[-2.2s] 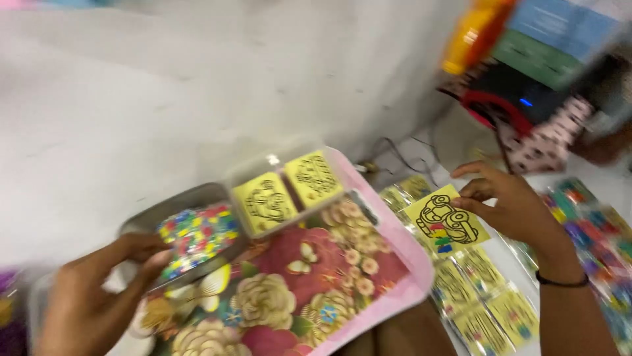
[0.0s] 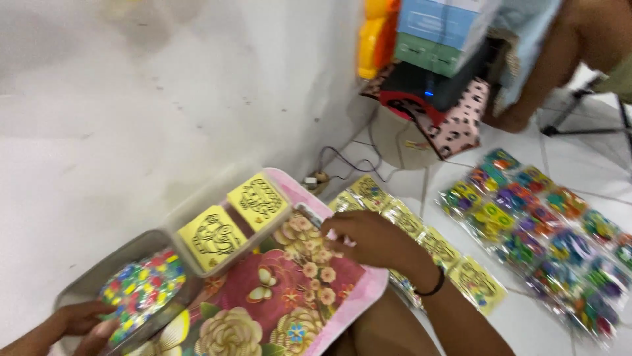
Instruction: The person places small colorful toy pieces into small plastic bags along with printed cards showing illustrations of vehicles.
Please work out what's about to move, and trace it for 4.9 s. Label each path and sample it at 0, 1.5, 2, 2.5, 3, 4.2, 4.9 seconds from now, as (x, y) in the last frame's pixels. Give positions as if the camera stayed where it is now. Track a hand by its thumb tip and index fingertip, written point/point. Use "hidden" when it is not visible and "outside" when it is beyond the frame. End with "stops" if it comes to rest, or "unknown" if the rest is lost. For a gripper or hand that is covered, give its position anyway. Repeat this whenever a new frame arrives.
small clear plastic bag: hidden hidden hidden hidden outside (129, 327) (114, 312)
left hand: (62, 337)/(62, 320) outside outside outside outside outside/(149, 329) (61, 329)/(63, 316)
right hand: (331, 246)/(319, 234) (184, 305)/(189, 296) (202, 284)/(199, 279) (196, 285)/(183, 274) (196, 281)/(182, 274) (112, 342)/(134, 295) (153, 277)/(133, 267)

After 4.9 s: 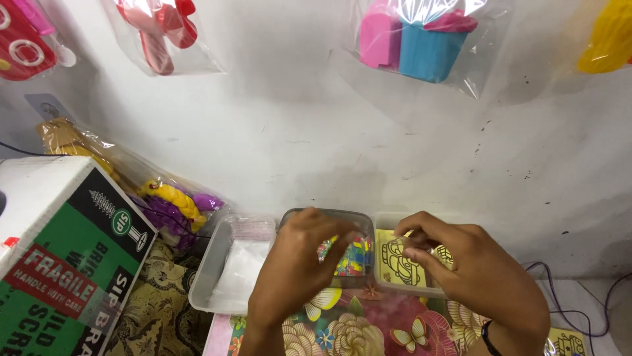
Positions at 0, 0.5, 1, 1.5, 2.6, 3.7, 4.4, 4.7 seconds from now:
small clear plastic bag: (375, 259) (391, 284) (376, 263) (376, 248) (358, 271) (349, 251) stops
left hand: (351, 244)/(357, 238) (372, 284)/(373, 259) (364, 269)/(356, 262) (355, 257)/(349, 248) (335, 254)/(346, 252) (338, 261)/(332, 252) stops
right hand: (406, 258)/(399, 240) (408, 255)/(385, 224) (409, 255)/(395, 222) (409, 259)/(397, 245) (397, 261)/(402, 266) (407, 251)/(401, 235) (403, 251)/(398, 225) (406, 236)/(398, 225)

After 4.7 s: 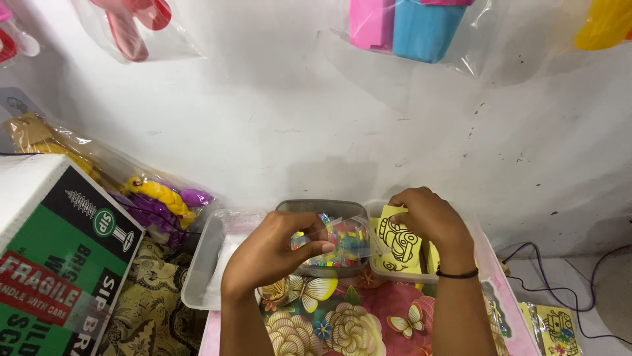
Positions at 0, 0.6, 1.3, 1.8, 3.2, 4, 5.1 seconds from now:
yellow card with car drawing: (399, 239) (413, 212) (401, 219) (376, 231) (349, 242) (343, 257) (335, 258)
left hand: (331, 247)/(326, 245) (327, 258)/(317, 252) (329, 251)/(317, 249) (345, 255)/(337, 243) (356, 238)/(343, 226) (357, 243)/(345, 231) (326, 256)/(329, 238)
right hand: (398, 221)/(390, 211) (442, 199)/(445, 185) (429, 208)/(435, 191) (396, 218)/(399, 202) (380, 233)/(375, 208) (376, 248)/(370, 195) (385, 221)/(375, 181)

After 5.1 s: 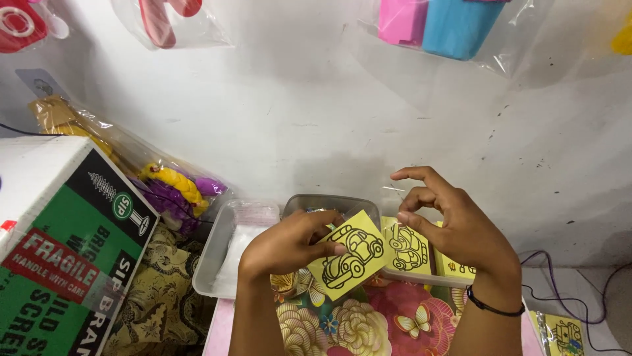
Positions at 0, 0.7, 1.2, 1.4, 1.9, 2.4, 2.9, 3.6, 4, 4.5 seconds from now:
small clear plastic bag: (359, 245) (354, 238) (327, 219) (328, 217) (332, 221) (337, 224) (343, 233) (352, 246) (356, 251) (358, 257)
yellow card with car drawing: (348, 254) (338, 246) (316, 232) (316, 231) (321, 233) (325, 236) (330, 242) (338, 254) (343, 258) (346, 262)
small packet of colorful pieces: hidden hidden hidden hidden hidden (376, 229) (405, 195) (387, 225) (382, 228) (376, 236)
left hand: (340, 251)/(343, 234) (335, 236)/(330, 232) (309, 225)/(316, 214) (309, 225)/(316, 215) (314, 228)/(322, 213) (317, 232)/(325, 212) (324, 244)/(326, 220) (337, 245)/(340, 230) (342, 248)/(347, 229) (345, 253)/(349, 237)
right hand: (402, 219)/(394, 180) (404, 214)/(393, 178) (374, 234)/(369, 232) (365, 241)/(371, 231) (352, 234)/(354, 224) (387, 230)/(369, 224) (420, 204)/(413, 188) (400, 222)/(389, 190) (386, 231)/(383, 193) (382, 238)/(375, 205)

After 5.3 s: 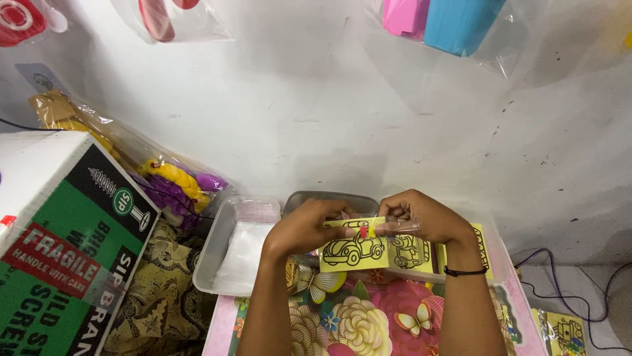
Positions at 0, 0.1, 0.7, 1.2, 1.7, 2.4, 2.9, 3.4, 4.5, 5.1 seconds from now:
small clear plastic bag: (365, 242) (367, 241) (369, 241) (373, 240) (372, 239) (373, 240) (372, 237) (374, 236) (388, 236) (387, 236)
yellow card with car drawing: (354, 244) (356, 243) (354, 244) (360, 242) (359, 241) (360, 242) (359, 240) (361, 239) (377, 238) (377, 239)
small packet of colorful pieces: (371, 231) (369, 231) (370, 232) (364, 227) (357, 226) (354, 227) (350, 224) (344, 223) (354, 224) (355, 226)
left hand: (350, 234)/(352, 223) (351, 234)/(354, 220) (351, 234)/(352, 220) (346, 233)/(347, 221) (346, 235)/(347, 220) (346, 235)/(349, 221) (344, 236)/(346, 219) (346, 234)/(348, 218) (284, 264)/(281, 280) (287, 268)/(286, 279)
right hand: (376, 229)/(387, 231) (375, 227)/(386, 230) (383, 231)/(373, 216) (376, 224)/(381, 222) (375, 229)/(380, 230) (373, 226)/(378, 224) (368, 222)/(371, 220) (361, 220)/(370, 221) (378, 222)/(377, 216) (375, 225)/(375, 217)

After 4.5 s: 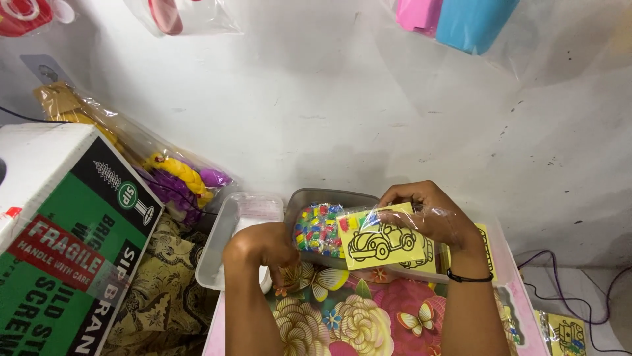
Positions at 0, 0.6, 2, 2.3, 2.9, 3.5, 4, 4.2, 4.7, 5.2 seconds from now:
small clear plastic bag: (391, 234) (391, 235) (393, 234) (392, 234) (393, 235) (394, 235) (394, 236) (395, 240) (393, 250) (393, 246)
yellow card with car drawing: (380, 236) (380, 238) (381, 236) (380, 237) (381, 237) (382, 238) (383, 238) (382, 243) (382, 254) (382, 250)
small packet of colorful pieces: (357, 222) (358, 224) (359, 224) (359, 225) (360, 225) (360, 227) (360, 227) (360, 231) (357, 245) (359, 240)
left hand: (286, 261)/(282, 277) (289, 265)/(288, 276) (294, 259)/(286, 266) (299, 258)/(285, 269) (295, 268)/(288, 272) (293, 261)/(282, 259) (284, 245)/(279, 256) (290, 227)/(285, 245) (341, 222)/(348, 222) (346, 246)/(346, 233)
right hand: (381, 221)/(381, 215) (379, 224)/(379, 216) (380, 215)/(383, 215) (380, 216)/(382, 216) (382, 216)/(384, 216) (382, 217)/(384, 217) (384, 218)/(384, 218) (384, 222)/(384, 222) (375, 234)/(370, 235) (381, 231)/(379, 232)

